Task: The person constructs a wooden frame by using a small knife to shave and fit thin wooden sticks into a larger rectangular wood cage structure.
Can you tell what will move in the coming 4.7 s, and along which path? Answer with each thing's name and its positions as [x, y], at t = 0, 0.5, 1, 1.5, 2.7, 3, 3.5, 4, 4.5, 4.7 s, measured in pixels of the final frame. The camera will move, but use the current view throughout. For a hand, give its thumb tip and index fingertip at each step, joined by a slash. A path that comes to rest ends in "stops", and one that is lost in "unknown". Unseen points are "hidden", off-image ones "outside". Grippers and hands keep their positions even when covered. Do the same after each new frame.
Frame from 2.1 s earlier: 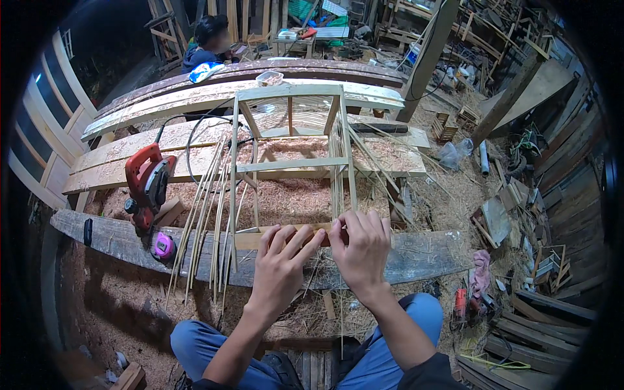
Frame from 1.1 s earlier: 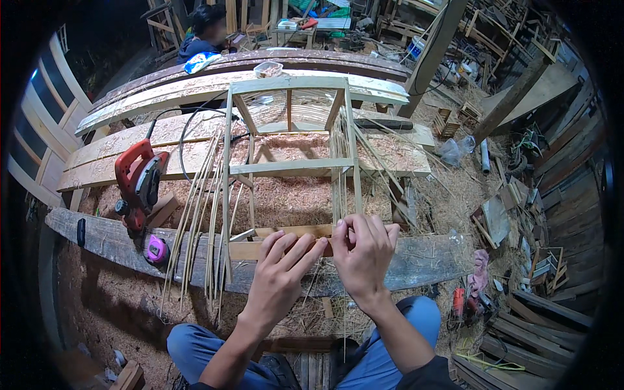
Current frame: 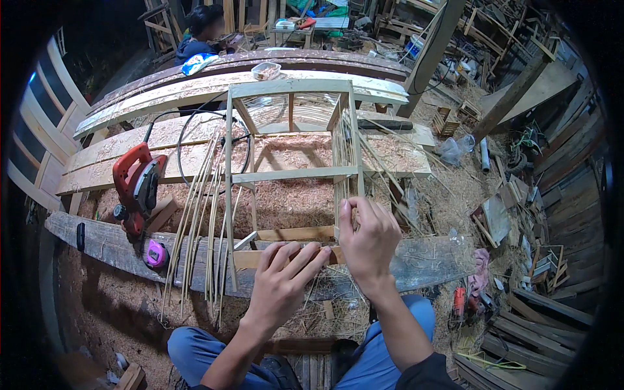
thin wooden stick: [348, 195] [347, 187] [345, 180] stops
right hand: [345, 204]/[349, 209] [345, 195]/[349, 199] [342, 191]/[346, 197] [341, 222]/[349, 229] [343, 232]/[349, 235] [346, 246]/[352, 238] [347, 270]/[350, 254] [346, 269]/[348, 247] [347, 266]/[350, 249] [348, 263]/[349, 250]

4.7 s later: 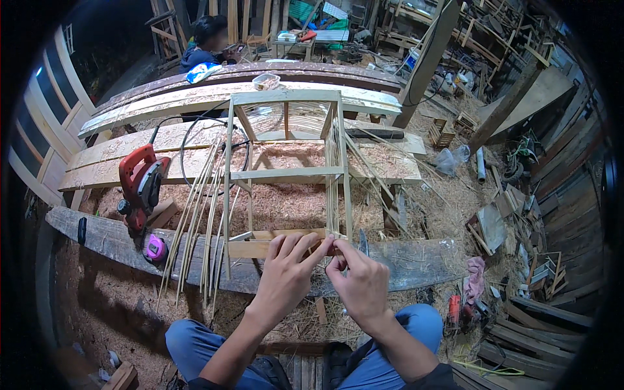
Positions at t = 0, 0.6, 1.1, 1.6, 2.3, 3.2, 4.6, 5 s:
left hand: [305, 269]/[328, 236] [304, 267]/[327, 236] [302, 268]/[326, 237] [301, 268]/[328, 236] [306, 265]/[330, 235] [318, 255]/[327, 231] [329, 262]/[339, 232] [325, 262]/[334, 234]
right hand: [335, 258]/[336, 246] [334, 257]/[334, 240] [336, 256]/[335, 241] [340, 254]/[336, 246] [333, 246]/[338, 240] [338, 249]/[340, 237] [348, 244]/[343, 232] [341, 244]/[341, 232]

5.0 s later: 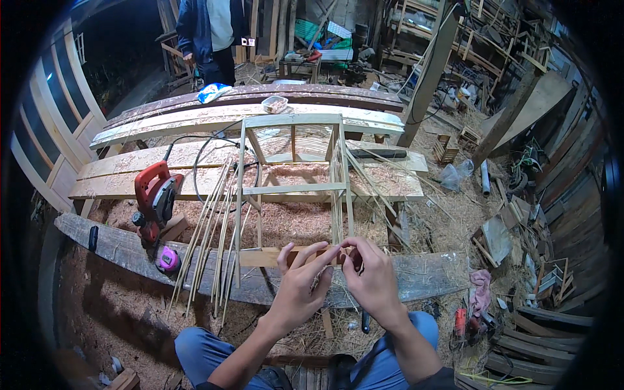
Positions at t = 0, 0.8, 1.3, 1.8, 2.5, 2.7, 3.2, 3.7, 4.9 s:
wooden cage frame: [293, 189] [292, 191] [293, 190] [293, 190] [292, 192] [294, 192] [293, 193] [292, 194] [283, 232]
left hand: [330, 274]/[339, 248] [341, 285]/[326, 234] [334, 282]/[322, 234] [317, 272]/[328, 234] [298, 258]/[309, 237] [305, 268]/[317, 247] [308, 272]/[309, 248] [269, 244]/[229, 214] [289, 321]/[282, 312]
right hand: [345, 257]/[345, 246] [337, 256]/[340, 236] [340, 246]/[342, 240] [334, 245]/[340, 245] [333, 245]/[339, 249] [334, 246]/[341, 249] [333, 245]/[341, 240] [326, 232]/[332, 231] [325, 309]/[329, 304]

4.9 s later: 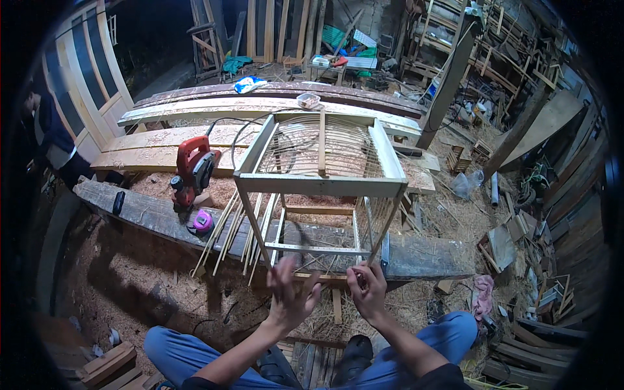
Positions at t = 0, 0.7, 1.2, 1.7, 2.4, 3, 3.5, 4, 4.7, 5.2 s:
wooden cage frame: [318, 200] [319, 199] [323, 192] [323, 191] [324, 191] [323, 189] [326, 188] [326, 189] [322, 188] [320, 187]
left hand: [314, 283]/[311, 270] [338, 283]/[346, 271] [330, 280]/[340, 265] [329, 279]/[347, 264] [329, 280]/[348, 265] [325, 279]/[348, 264] [326, 279]/[346, 263] [323, 278]/[342, 264] [334, 272]/[344, 261] [332, 273]/[342, 262]
right hand: [348, 272]/[352, 268] [356, 274]/[354, 263] [356, 264]/[357, 257] [359, 263]/[360, 257] [358, 264]/[358, 259] [356, 263]/[357, 259] [355, 263]/[358, 259] [353, 265]/[357, 259] [357, 255]/[362, 252] [355, 256]/[359, 256]

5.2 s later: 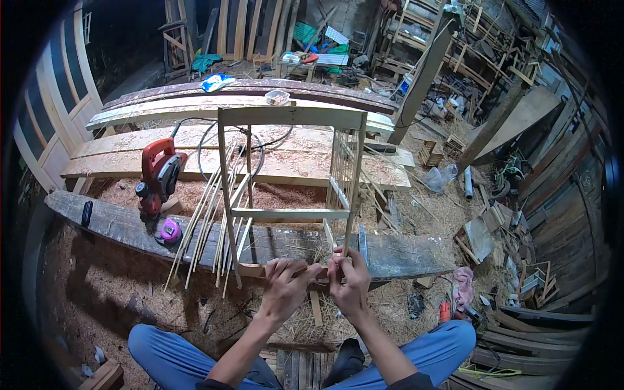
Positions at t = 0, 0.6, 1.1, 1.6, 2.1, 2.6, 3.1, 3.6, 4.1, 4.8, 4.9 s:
wooden cage frame: [290, 190] [290, 188] [289, 197] [283, 197] [306, 183] [291, 241] [284, 273] [288, 291] [291, 290] [287, 294] [286, 295]
left hand: [308, 279]/[318, 269] [311, 280]/[318, 265] [308, 283]/[315, 268] [297, 281]/[313, 267] [309, 292]/[327, 279] [305, 353]/[328, 337] [314, 373]/[331, 351] [312, 263]/[310, 215] [305, 257]/[302, 206] [290, 228]/[314, 199] [290, 227]/[315, 198]
right hand: [330, 261]/[335, 261] [331, 259]/[336, 255] [339, 250]/[345, 236] [334, 217]/[338, 200] [373, 225]/[375, 192] [362, 251]/[358, 231] [335, 265]/[339, 258] [337, 279]/[343, 274] [342, 243]/[348, 244] [336, 225]/[343, 219] [331, 227]/[337, 220]

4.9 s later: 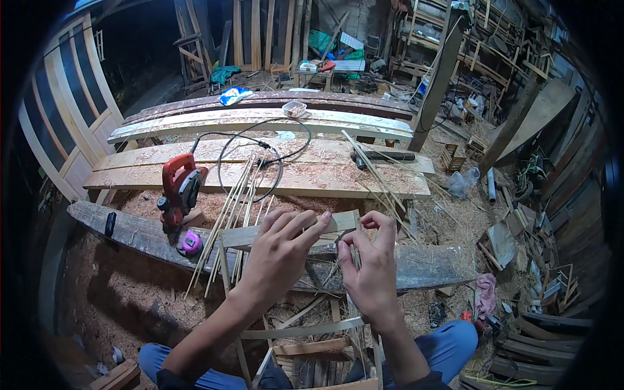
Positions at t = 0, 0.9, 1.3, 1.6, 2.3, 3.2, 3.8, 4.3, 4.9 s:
wooden cage frame: [298, 307] [300, 308] [300, 308] [299, 310] [301, 313] [303, 306] [324, 264] [336, 251] [326, 201]
right hand: [344, 243]/[350, 235] [345, 242]/[350, 242] [346, 242]/[351, 243] [343, 240]/[350, 241] [346, 250]/[352, 249] [354, 269]/[354, 269] [394, 241]/[392, 232] [415, 239]/[413, 230] [380, 249]/[387, 246]

